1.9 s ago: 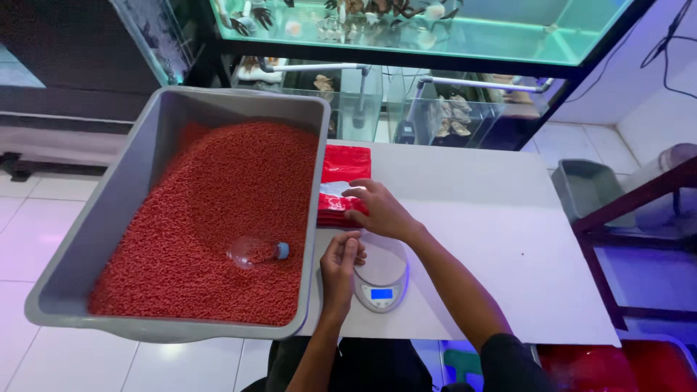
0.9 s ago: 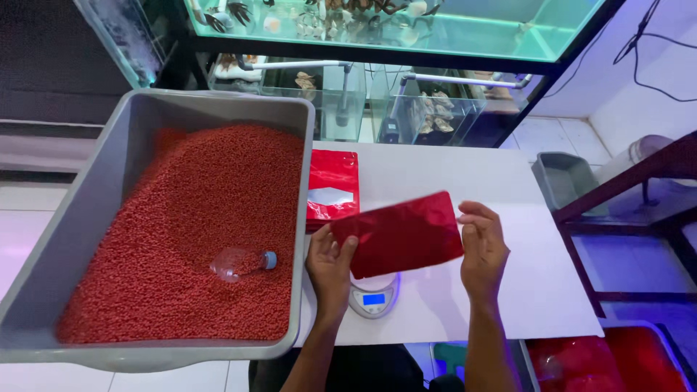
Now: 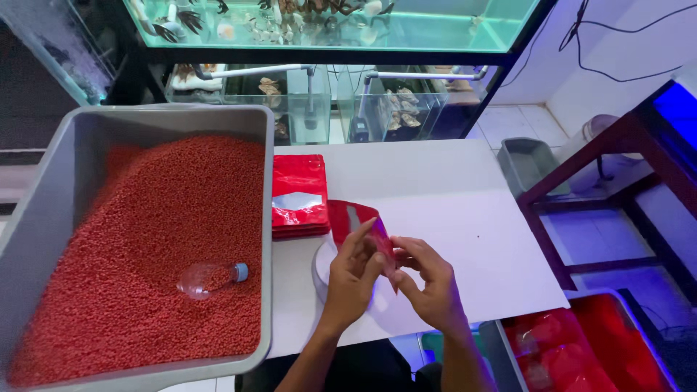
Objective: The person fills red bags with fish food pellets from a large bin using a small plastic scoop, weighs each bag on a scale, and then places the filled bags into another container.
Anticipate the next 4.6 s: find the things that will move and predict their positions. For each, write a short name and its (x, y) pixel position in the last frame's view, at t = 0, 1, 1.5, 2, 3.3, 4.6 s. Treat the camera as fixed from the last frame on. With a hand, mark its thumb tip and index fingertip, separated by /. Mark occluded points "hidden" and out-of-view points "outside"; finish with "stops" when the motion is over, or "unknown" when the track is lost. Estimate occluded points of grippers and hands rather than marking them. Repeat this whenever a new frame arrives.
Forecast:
red pouch with clear window: (359, 231) (376, 221) (387, 206) (395, 202) (413, 238) (414, 227)
left hand: (382, 256)/(375, 220) (377, 265)/(373, 226) (400, 250)/(384, 213) (426, 264)/(432, 232) (371, 220)/(372, 218) (344, 227)/(357, 224)
right hand: (393, 269)/(391, 239) (388, 258)/(390, 249) (410, 254)/(411, 240) (433, 286)/(421, 242) (448, 266)/(442, 252) (452, 268)/(459, 249)

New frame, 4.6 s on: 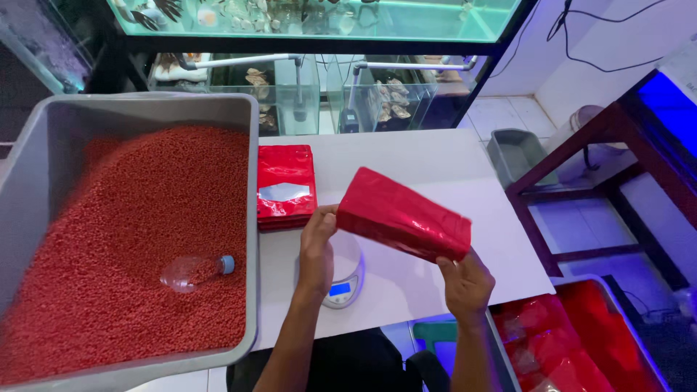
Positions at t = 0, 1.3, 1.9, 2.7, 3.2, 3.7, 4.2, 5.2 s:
red pouch with clear window: (403, 216) (324, 224) (129, 262) (59, 275) (128, 272) (98, 275) (81, 273) (115, 277)
clear plastic bottle scoop with blue cap: (196, 271) (196, 271) (196, 271) (187, 250) (180, 195) (145, 186) (207, 294) (130, 223)
left hand: (332, 217)/(345, 213) (355, 270)/(337, 207) (189, 283)/(77, 228) (111, 285)/(16, 254) (176, 291)/(106, 238) (146, 285)/(60, 253) (129, 285)/(44, 252) (159, 299)/(84, 249)
right hand: (441, 256)/(447, 237) (372, 260)/(371, 246) (202, 245)/(198, 235) (218, 245)/(213, 236) (211, 200)/(182, 167) (186, 184)/(151, 169) (219, 295)/(221, 277) (176, 214)/(133, 200)

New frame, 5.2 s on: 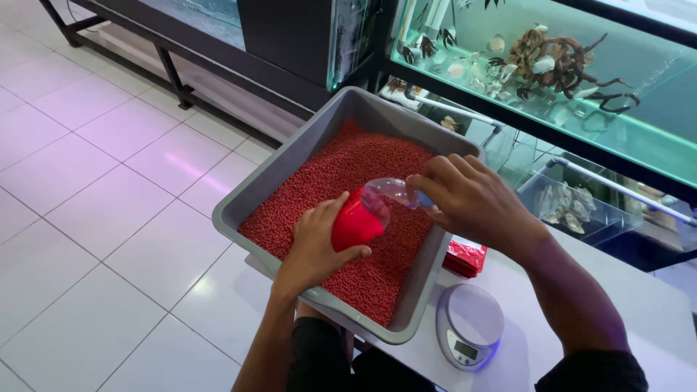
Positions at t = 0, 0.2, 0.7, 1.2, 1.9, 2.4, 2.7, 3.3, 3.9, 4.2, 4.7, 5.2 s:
red pouch with clear window: (354, 222) (350, 217) (351, 213) (350, 212) (346, 212) (344, 208) (345, 209) (352, 219) (348, 213) stops
clear plastic bottle scoop with blue cap: (393, 195) (402, 181) (382, 284) (417, 220) (394, 175) (365, 284) (377, 247) (395, 191) (380, 240) (373, 278) (416, 177) (389, 170)
left hand: (370, 256)/(347, 193) (366, 247)/(339, 192) (369, 245)/(339, 187) (369, 242)/(340, 189) (364, 241)/(334, 189) (363, 233)/(332, 185) (363, 234)/(334, 187) (365, 247)/(345, 196) (365, 239)/(337, 191) stops
right hand: (424, 207)/(411, 182) (430, 199)/(419, 174) (395, 288)/(393, 277) (438, 227)/(433, 217) (418, 195)/(407, 166) (376, 295)/(382, 273) (396, 249)/(397, 241) (419, 206)/(413, 177) (391, 243)/(399, 231) (386, 280)/(390, 264) (434, 182)/(431, 174) (413, 192)/(405, 162)

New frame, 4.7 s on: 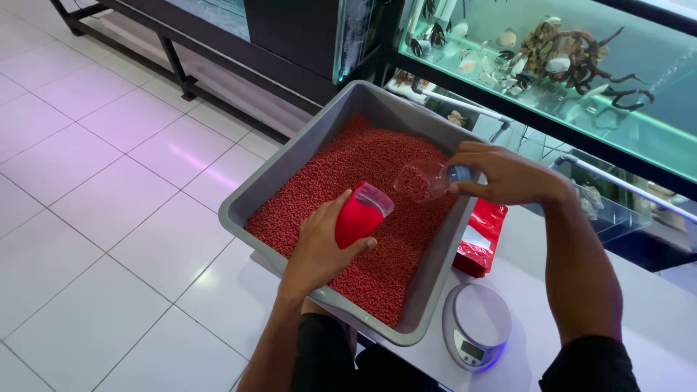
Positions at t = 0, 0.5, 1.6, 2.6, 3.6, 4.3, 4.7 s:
red pouch with clear window: (359, 216) (357, 216) (352, 211) (346, 209) (355, 221) stops
clear plastic bottle scoop with blue cap: (429, 180) (401, 173) (407, 209) (364, 245) (404, 191) (395, 254) (387, 274)
left hand: (375, 243)/(348, 193) (374, 244)/(345, 193) (373, 237)/(339, 188) (367, 229)/(330, 184) (374, 246)/(349, 194) stops
right hand: (447, 185)/(443, 176) (426, 195)/(419, 164) (429, 212)/(426, 202) (376, 250)/(374, 235) (421, 203)/(420, 177) (421, 252)/(418, 244) (407, 272)/(401, 263)

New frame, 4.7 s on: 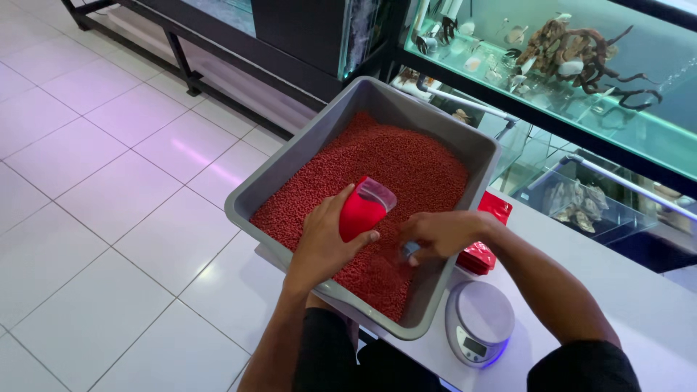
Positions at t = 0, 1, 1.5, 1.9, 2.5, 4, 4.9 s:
red pouch with clear window: (363, 210) (363, 212) (365, 211) (365, 211) (365, 214) (527, 267) (578, 377)
clear plastic bottle scoop with blue cap: (392, 267) (409, 173) (391, 277) (422, 215) (404, 185) (381, 249) (381, 249)
left hand: (378, 236)/(352, 187) (378, 239)/(355, 189) (379, 238)/(354, 188) (380, 237)/(354, 188) (379, 241)/(356, 190) (496, 254)/(495, 237) (556, 356)/(562, 346)
right hand: (412, 266)/(406, 257) (435, 191)/(419, 162) (403, 280)/(397, 268) (445, 208)/(433, 209) (432, 201)/(413, 170) (550, 291)/(528, 282) outside/(586, 383)

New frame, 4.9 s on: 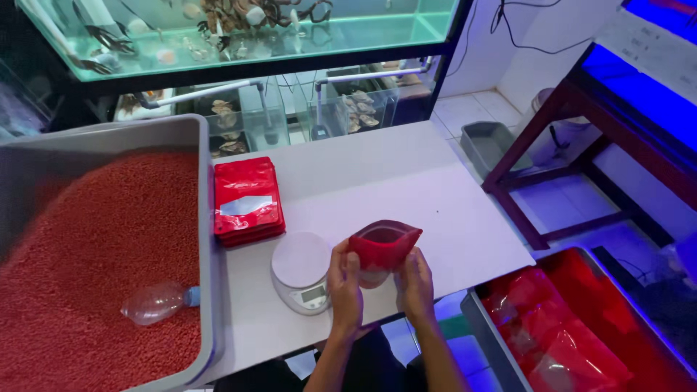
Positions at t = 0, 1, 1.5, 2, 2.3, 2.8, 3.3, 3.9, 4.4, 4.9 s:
red pouch with clear window: (381, 250) (377, 236) (309, 229) (300, 240) (300, 240) (300, 240) (300, 237) (292, 218) (96, 251) outside
left hand: (351, 253)/(357, 239) (347, 246)/(353, 221) (280, 239)/(288, 219) (241, 257)/(255, 221) (245, 259)/(259, 225) (256, 259)/(257, 225) (268, 260)/(266, 232) (320, 250)/(232, 214) (166, 271)/outside (5, 316)/outside
right hand: (411, 251)/(394, 246) (398, 250)/(390, 227) (326, 238)/(325, 210) (351, 235)/(327, 212) (349, 239)/(336, 212) (329, 260)/(327, 223) (326, 259)/(322, 230) (324, 249)/(309, 233) (174, 296)/(151, 275) (155, 299)/(146, 284)

